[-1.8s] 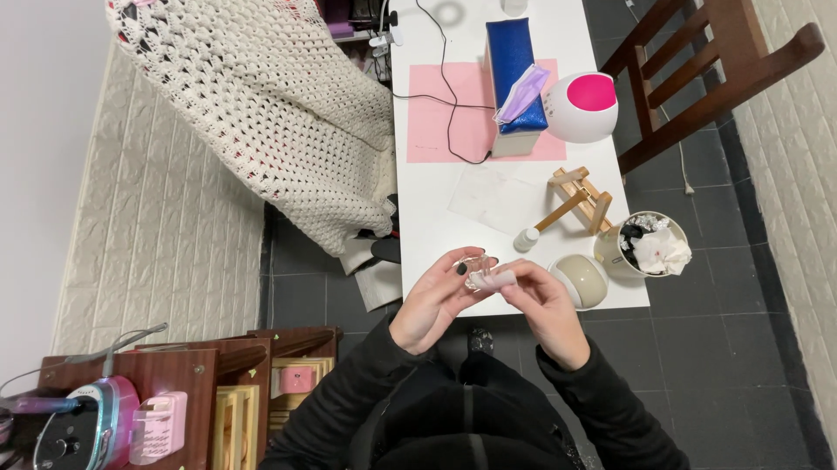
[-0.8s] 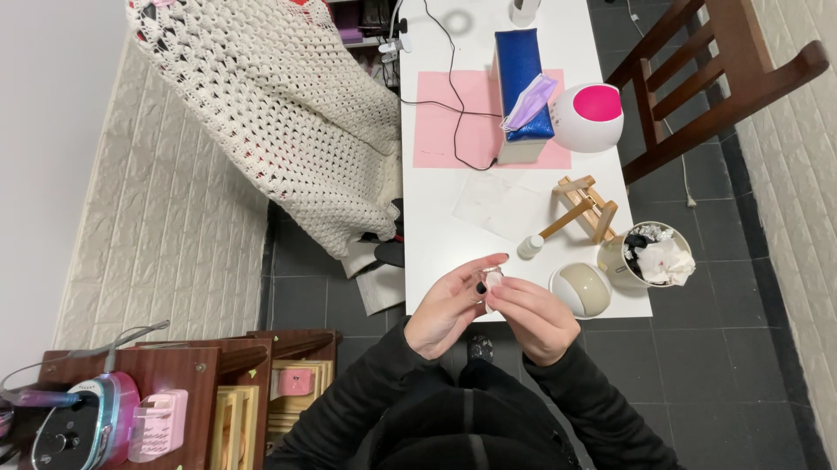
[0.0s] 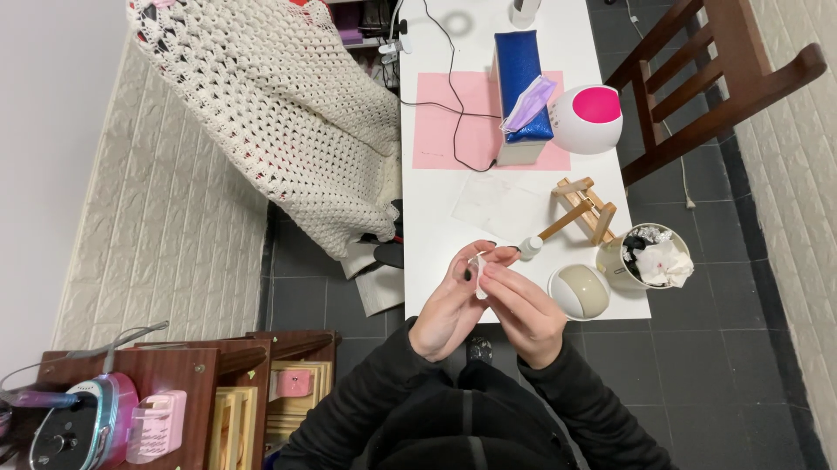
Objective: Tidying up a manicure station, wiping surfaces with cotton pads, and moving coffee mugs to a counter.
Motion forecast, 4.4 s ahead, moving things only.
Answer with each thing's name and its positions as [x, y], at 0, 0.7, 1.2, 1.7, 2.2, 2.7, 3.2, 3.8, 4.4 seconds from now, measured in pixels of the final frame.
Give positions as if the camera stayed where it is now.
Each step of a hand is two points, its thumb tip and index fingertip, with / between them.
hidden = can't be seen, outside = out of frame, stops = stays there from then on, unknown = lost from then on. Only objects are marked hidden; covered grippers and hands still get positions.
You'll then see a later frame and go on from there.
small clear glass cup: [475, 270] [477, 275] [478, 278] [475, 280] [473, 283] [477, 282] [476, 287] [470, 299] [456, 310]
white cotton pad: [480, 278] [477, 275] [486, 272] [481, 273] [482, 277] [485, 277] hidden hidden [566, 313]
left hand: [472, 271]/[492, 245] [465, 262]/[496, 251] [465, 264]/[502, 253] [469, 260]/[497, 253] [468, 260]/[498, 248] [463, 258]/[503, 245] [468, 260]/[490, 241] [508, 304]/[502, 281] [483, 325]/[485, 301]
right hand: [489, 293]/[487, 274] [482, 290]/[481, 274] [482, 294]/[487, 271] [489, 295]/[489, 279] [480, 301]/[486, 274] [486, 298]/[486, 276] [488, 297]/[485, 275] [497, 302]/[488, 274] [579, 314]/[575, 305]

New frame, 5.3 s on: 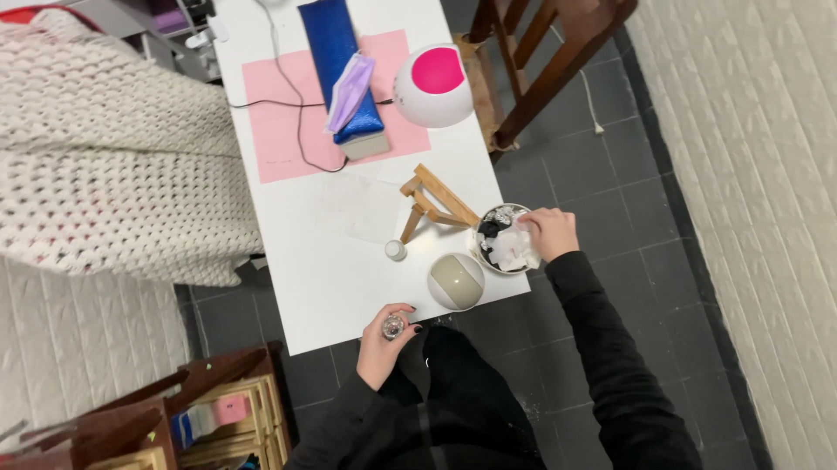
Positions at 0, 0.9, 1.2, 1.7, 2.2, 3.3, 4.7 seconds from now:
small clear glass cup: [394, 326] outside outside outside outside hidden hidden
small bottle with white cap: [395, 249] [395, 249] [395, 249] [395, 249] [395, 249] [395, 249] [276, 321]
left hand: [416, 327]/[411, 311] outside outside outside outside outside [152, 421]/[164, 377]
right hand: [531, 221]/[521, 220] outside outside outside outside outside [226, 367]/[225, 361]

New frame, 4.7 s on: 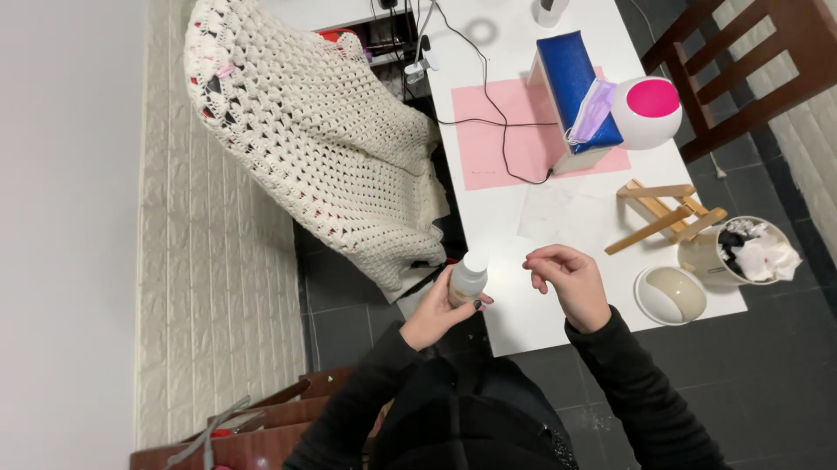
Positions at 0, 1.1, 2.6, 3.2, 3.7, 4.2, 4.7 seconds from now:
small bottle with white cap: [467, 279] [373, 291] [113, 146] [127, 154] [142, 137] [159, 62] [262, 28]
purple face masks: [592, 111] [567, 138] [127, 126] [144, 135] [154, 122] [161, 53] [209, 75]
left hand: [475, 304]/[476, 272] [389, 300]/[384, 283] [157, 163]/[149, 153] [164, 168]/[157, 160] [177, 150]/[170, 142] [195, 84]/[187, 83] [226, 96]/[222, 91]
right hand: [533, 266]/[527, 263] [563, 166]/[559, 156] [234, 57]/[228, 58] [227, 42]/[225, 54] [148, 0]/[155, 2] [147, 59]/[159, 58] [274, 39]/[277, 30]

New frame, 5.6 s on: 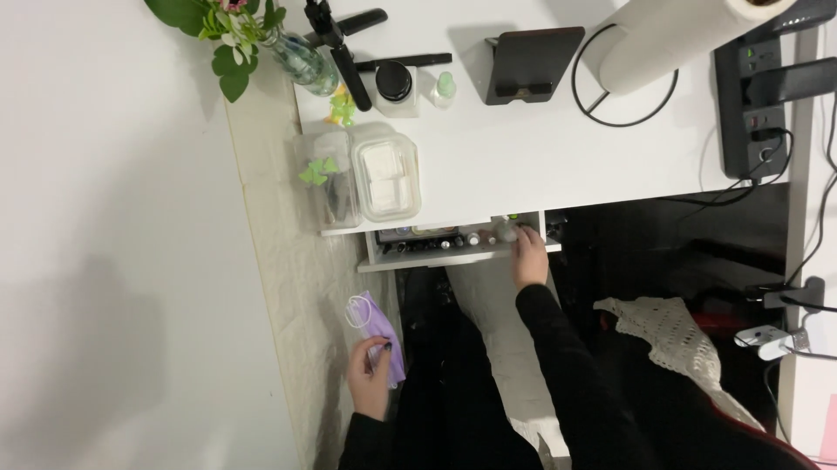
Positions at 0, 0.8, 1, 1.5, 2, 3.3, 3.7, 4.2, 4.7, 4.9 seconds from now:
purple face masks: [379, 333] [377, 332] [376, 333] [377, 331] [379, 329] [416, 360] [415, 381] [414, 383] [382, 343] [409, 339]
white drawer with small bottles: [458, 245] [451, 217] hidden hidden hidden hidden hidden hidden hidden hidden
white drawer with nail files: [451, 222] [451, 222] [451, 222] [444, 213] [454, 215] [459, 279] stops
left hand: [386, 350]/[383, 341] [386, 345]/[384, 338] [386, 346]/[383, 338] [389, 346]/[385, 339] [391, 342]/[387, 334] [425, 374]/[408, 339] [426, 393]/[410, 355] [425, 393]/[410, 355] [389, 340]/[382, 326] [390, 335]/[384, 326]
right hand: [517, 242]/[517, 227] [449, 218]/[444, 215] [451, 204]/[448, 198] [471, 204]/[458, 199] [472, 216]/[471, 221] [509, 353]/[469, 330] [515, 353]/[476, 346] [514, 350]/[481, 356] [416, 353]/[413, 336] [438, 336]/[436, 327]

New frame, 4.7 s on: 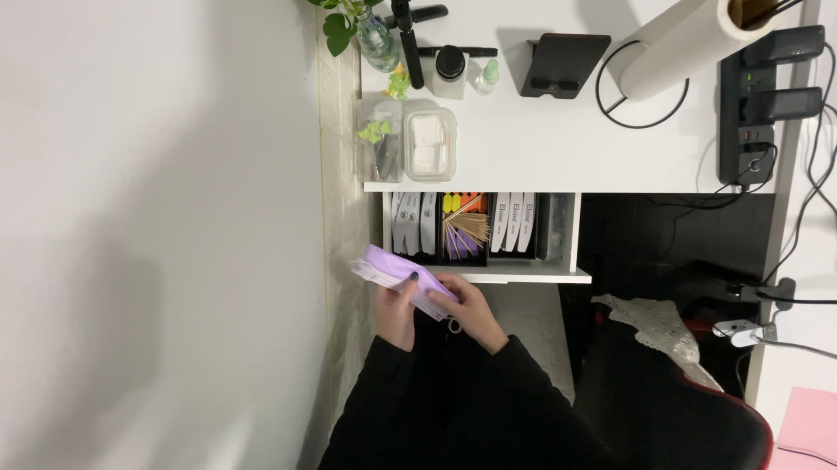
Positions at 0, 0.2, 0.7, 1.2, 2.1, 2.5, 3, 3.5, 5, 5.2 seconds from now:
purple face masks: [407, 279] [427, 288] [499, 221] [504, 217] [501, 218] hidden hidden hidden hidden hidden
white drawer with nail files: [480, 238] [480, 238] [480, 238] [480, 238] [465, 235] [471, 219] [456, 223] [456, 223] hidden hidden
left hand: [412, 280]/[406, 268] [408, 285]/[402, 278] [410, 295]/[405, 284] [408, 298]/[404, 288] [393, 246]/[391, 250] [399, 217]/[405, 211] [396, 226]/[399, 214] [401, 302]/[405, 289] outside outside
right hand: [437, 293]/[435, 278] [455, 288]/[453, 281] [518, 234]/[516, 228] [515, 226]/[516, 221] [522, 272]/[526, 260] [532, 233]/[537, 222] [534, 240]/[539, 224] [556, 319]/[548, 295] outside outside

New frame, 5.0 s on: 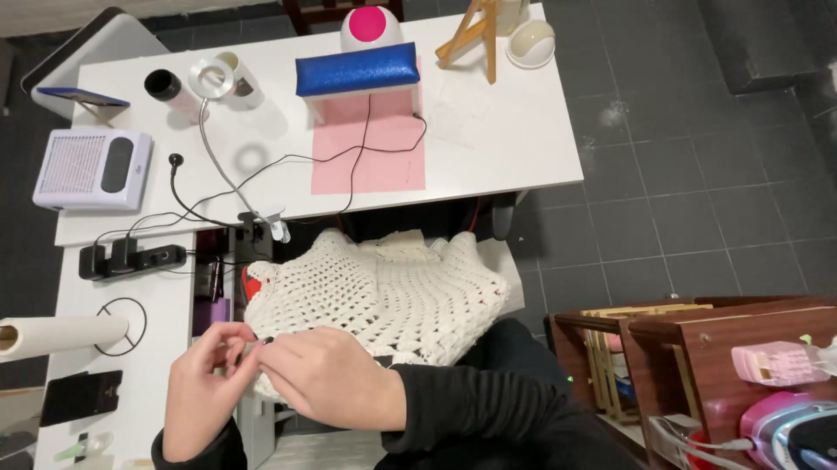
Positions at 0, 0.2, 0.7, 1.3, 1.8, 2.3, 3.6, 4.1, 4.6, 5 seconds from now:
white paper towel sheet: [458, 120] [458, 120] [458, 120] [458, 120] [451, 118] [503, 132] hidden outside [500, 8] [499, 26]
left hand: [262, 345]/[252, 334] [291, 338]/[279, 327] [303, 320]/[289, 312] [426, 270]/[416, 272] [509, 232]/[498, 231] [520, 173]/[501, 173] outside [516, 32]/[514, 34] [514, 28]/[504, 30] [527, 23]/[517, 28]
right hand: [274, 370]/[274, 358] [329, 348]/[330, 336] [501, 183]/[496, 179] [517, 132]/[512, 131] [477, 140]/[460, 133] [507, 126]/[502, 128] outside outside [498, 10]/[484, 15] [497, 27]/[484, 35]

